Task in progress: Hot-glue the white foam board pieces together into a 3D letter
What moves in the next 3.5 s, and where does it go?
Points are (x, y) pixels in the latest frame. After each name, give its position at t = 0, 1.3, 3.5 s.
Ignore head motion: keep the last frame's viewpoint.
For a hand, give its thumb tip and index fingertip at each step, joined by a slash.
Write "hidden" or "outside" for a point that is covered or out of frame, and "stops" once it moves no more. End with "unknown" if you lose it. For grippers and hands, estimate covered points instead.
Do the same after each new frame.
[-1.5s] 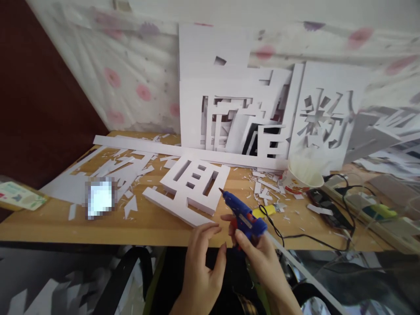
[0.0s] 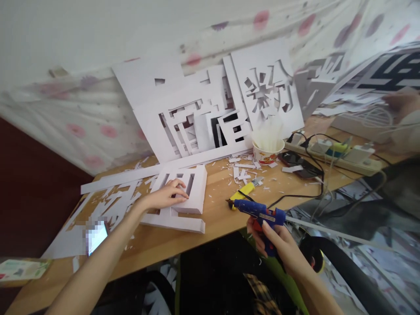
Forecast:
blue hot glue gun: (261, 215) (218, 186) (121, 187)
white foam board 3D letter: (177, 197) (176, 201) (154, 204)
left hand: (187, 198)/(187, 201) (198, 170)/(189, 183) (162, 168)/(160, 171)
right hand: (257, 220)/(248, 227) (210, 205)/(232, 193) (104, 215)/(143, 184)

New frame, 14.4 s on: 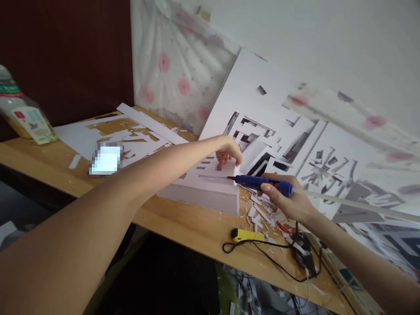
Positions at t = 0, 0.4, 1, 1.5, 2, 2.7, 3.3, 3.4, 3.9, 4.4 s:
blue hot glue gun: (266, 185) (270, 184) (261, 173) (252, 167) (247, 158) (245, 153) (245, 156) (246, 156) (242, 157) (240, 158)
white foam board 3D letter: (203, 182) (202, 181) (199, 179) (195, 178) (189, 172) (186, 169) (190, 171) (190, 171) (190, 171) (188, 173)
left hand: (237, 171)/(233, 165) (235, 167)/(232, 161) (233, 164)/(229, 161) (231, 161)/(228, 159) (228, 156)/(228, 157) (228, 155)/(224, 154) (318, 144)/(312, 149) (315, 141)/(308, 146) (269, 138)/(260, 142) (226, 164)/(227, 155)
right hand: (257, 184)/(266, 197) (262, 179)/(264, 196) (259, 158)/(256, 189) (247, 153)/(248, 182) (241, 144)/(248, 175) (226, 155)/(241, 171) (226, 158)/(243, 172) (226, 158)/(243, 173) (224, 159)/(241, 174) (222, 158)/(241, 174)

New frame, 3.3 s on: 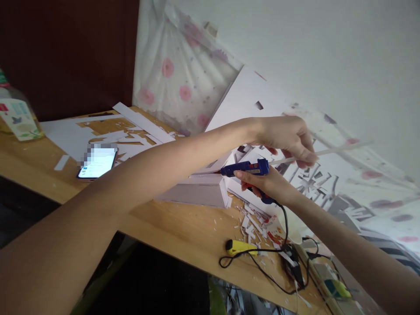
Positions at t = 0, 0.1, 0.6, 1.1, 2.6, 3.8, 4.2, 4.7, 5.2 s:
blue hot glue gun: (248, 171) (248, 171) (245, 172) (243, 173) (247, 187) (247, 189) (254, 192) (255, 185) (250, 185)
white foam board 3D letter: (196, 184) (196, 184) (196, 184) (190, 184) (194, 192) (195, 192) (199, 190) (197, 187) (196, 185)
left hand: (317, 167)/(310, 169) (314, 165)/(306, 167) (270, 154)/(260, 157) (226, 175)/(226, 166) (311, 196)/(298, 203) (234, 187)/(226, 181) (230, 178)/(226, 169) stops
right hand: (230, 172)/(244, 186) (230, 172)/(244, 187) (228, 173)/(242, 188) (226, 172)/(242, 188) (234, 182)/(240, 200) (237, 184)/(242, 205) (246, 185)/(245, 207) (245, 177)/(248, 198) (238, 180)/(246, 197)

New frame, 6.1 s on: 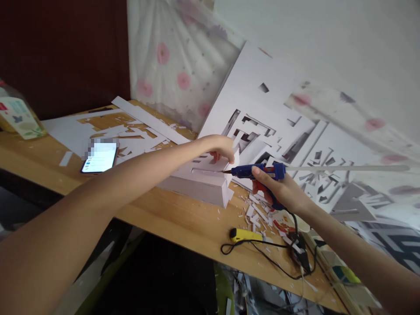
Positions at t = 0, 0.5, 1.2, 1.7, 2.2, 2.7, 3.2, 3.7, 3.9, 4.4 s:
blue hot glue gun: (261, 174) (260, 177) (264, 186) (296, 220) (251, 250) (233, 241) (237, 247) (253, 246) (299, 262) (281, 254)
white foam board 3D letter: (198, 177) (199, 179) (201, 183) (194, 186) (193, 187) (189, 187) (195, 188) (191, 187) stops
left hand: (232, 166)/(227, 158) (234, 170)/(226, 162) (236, 174)/(227, 168) (222, 196)/(217, 186) (203, 206)/(203, 191) (200, 203)/(198, 192) (196, 207)/(197, 193) stops
right hand: (248, 167)/(255, 191) (246, 169)/(257, 192) (249, 181)/(263, 206) (291, 209)/(279, 234) (247, 246)/(237, 259) (229, 238)/(223, 250) (232, 240)/(221, 256) (249, 247)/(241, 247) (286, 254)/(278, 257) (282, 258)/(289, 269)

